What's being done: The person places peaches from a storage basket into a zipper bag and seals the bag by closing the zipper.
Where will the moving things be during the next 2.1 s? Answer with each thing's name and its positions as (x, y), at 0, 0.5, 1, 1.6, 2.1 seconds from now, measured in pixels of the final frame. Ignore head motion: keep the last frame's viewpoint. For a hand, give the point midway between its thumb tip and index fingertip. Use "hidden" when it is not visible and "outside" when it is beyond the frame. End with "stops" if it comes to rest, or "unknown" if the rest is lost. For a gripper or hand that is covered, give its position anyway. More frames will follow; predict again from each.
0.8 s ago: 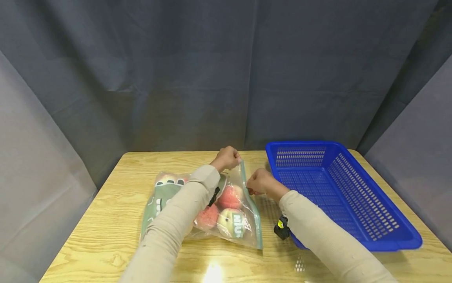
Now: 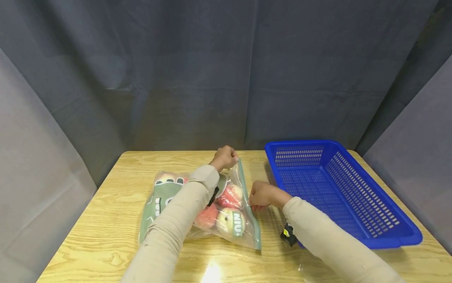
right hand: (257, 204) (259, 212) (260, 226) (265, 237) unknown

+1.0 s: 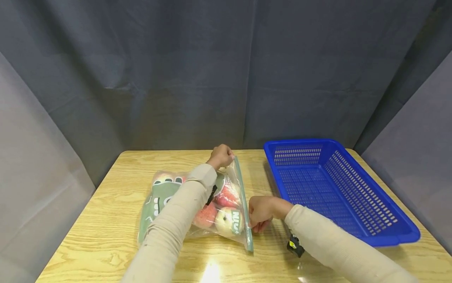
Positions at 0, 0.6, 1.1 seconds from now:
right hand: (259, 225) (264, 236) unknown

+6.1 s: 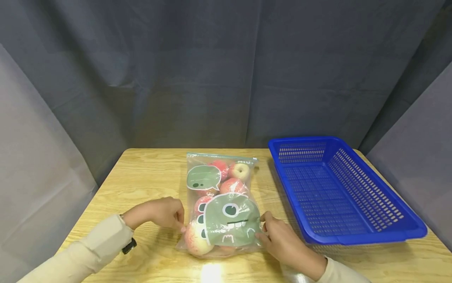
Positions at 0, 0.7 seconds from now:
right hand: (264, 225) (276, 244)

